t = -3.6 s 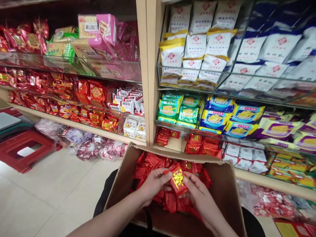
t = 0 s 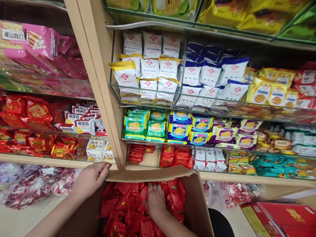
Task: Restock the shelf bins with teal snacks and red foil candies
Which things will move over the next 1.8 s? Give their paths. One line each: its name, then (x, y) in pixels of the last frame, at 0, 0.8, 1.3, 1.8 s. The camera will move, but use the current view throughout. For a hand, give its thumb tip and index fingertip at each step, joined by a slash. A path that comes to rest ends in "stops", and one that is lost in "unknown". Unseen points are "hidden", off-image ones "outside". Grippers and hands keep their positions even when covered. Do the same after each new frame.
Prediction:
red foil candy packet: hidden (147, 210) (145, 198) (143, 203)
left hand: (109, 166)/(109, 168) (144, 201)/(146, 211) (143, 205)/(141, 187) (140, 205)/(137, 193)
right hand: (147, 203)/(149, 185) (151, 206)/(149, 202) (159, 208)/(158, 189) (150, 213)/(154, 198)

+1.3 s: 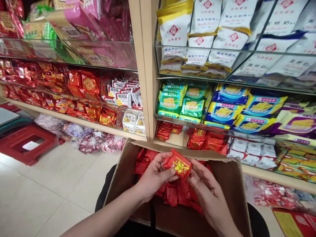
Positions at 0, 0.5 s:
right hand: (192, 176)/(190, 162) (182, 178)/(184, 168)

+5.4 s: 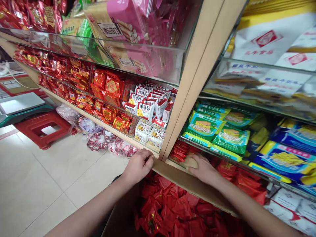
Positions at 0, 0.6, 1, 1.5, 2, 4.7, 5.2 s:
red foil candy packet: hidden hidden outside outside (195, 231) hidden (196, 158)
left hand: (151, 157)/(153, 163) (153, 158)/(153, 163) (183, 230)/(186, 204) outside/(203, 234) outside/(191, 198) (157, 157)/(155, 162) (157, 156)/(154, 163)
right hand: (189, 167)/(190, 158) (199, 234)/(186, 220) outside outside outside/(212, 235) (195, 162)/(198, 162) outside/(173, 211)

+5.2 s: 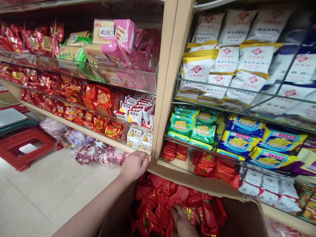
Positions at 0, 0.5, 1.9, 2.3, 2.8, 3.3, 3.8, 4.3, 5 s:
red foil candy packet: hidden hidden (191, 214) (200, 201) (181, 155) hidden hidden hidden hidden
left hand: (147, 156)/(145, 162) (147, 156)/(148, 157) (194, 220)/(190, 191) (179, 201)/(181, 190) (153, 158)/(152, 161) (153, 157)/(151, 162) (153, 158)/(151, 162) (151, 158)/(149, 162) (155, 202)/(168, 196)
right hand: (180, 235)/(167, 209) outside/(174, 226) (198, 218)/(194, 203) (200, 206)/(200, 192) (181, 158)/(182, 156) (182, 158)/(183, 152) (179, 161)/(186, 151) (181, 161)/(181, 155) (180, 231)/(171, 212)

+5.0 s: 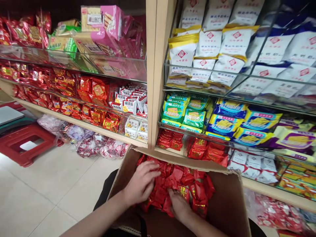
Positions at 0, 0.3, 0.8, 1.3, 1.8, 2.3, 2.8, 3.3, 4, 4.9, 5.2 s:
red foil candy packet: hidden hidden (168, 200) (175, 197) (175, 192) (176, 189) (177, 147) (173, 146) (172, 145) (177, 149) (177, 149)
left hand: (150, 179)/(161, 173) (153, 189)/(163, 186) (160, 191)/(164, 180) (173, 184)/(176, 187) (171, 189)/(174, 178) (176, 195)/(169, 179) (148, 146)/(149, 140) (144, 145)/(144, 149) (144, 145)/(143, 149) (154, 175)/(157, 162) (165, 179)/(166, 186)
right hand: (174, 204)/(167, 190) (174, 203)/(167, 196) (176, 206)/(171, 201) (183, 182)/(182, 193) (188, 197)/(183, 189) (177, 196)/(179, 183) (184, 153)/(179, 141) (171, 146)/(172, 144) (174, 148)/(175, 147) (172, 196)/(173, 191) (179, 186)/(181, 193)

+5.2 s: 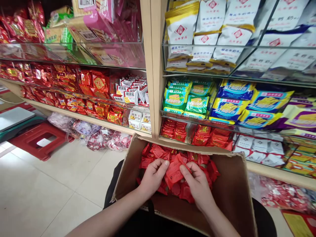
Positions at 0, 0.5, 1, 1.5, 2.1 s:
red foil candy packet: (175, 170) (172, 175) (171, 169) (176, 180) (177, 132)
left hand: (168, 162)/(169, 169) (169, 164)/(172, 160) (172, 168)/(168, 155) (179, 187)/(179, 168) (148, 135)/(149, 136)
right hand: (181, 167)/(183, 174) (180, 183)/(177, 180) (179, 175)/(178, 171) (177, 183)/(179, 183) (181, 129)/(181, 128)

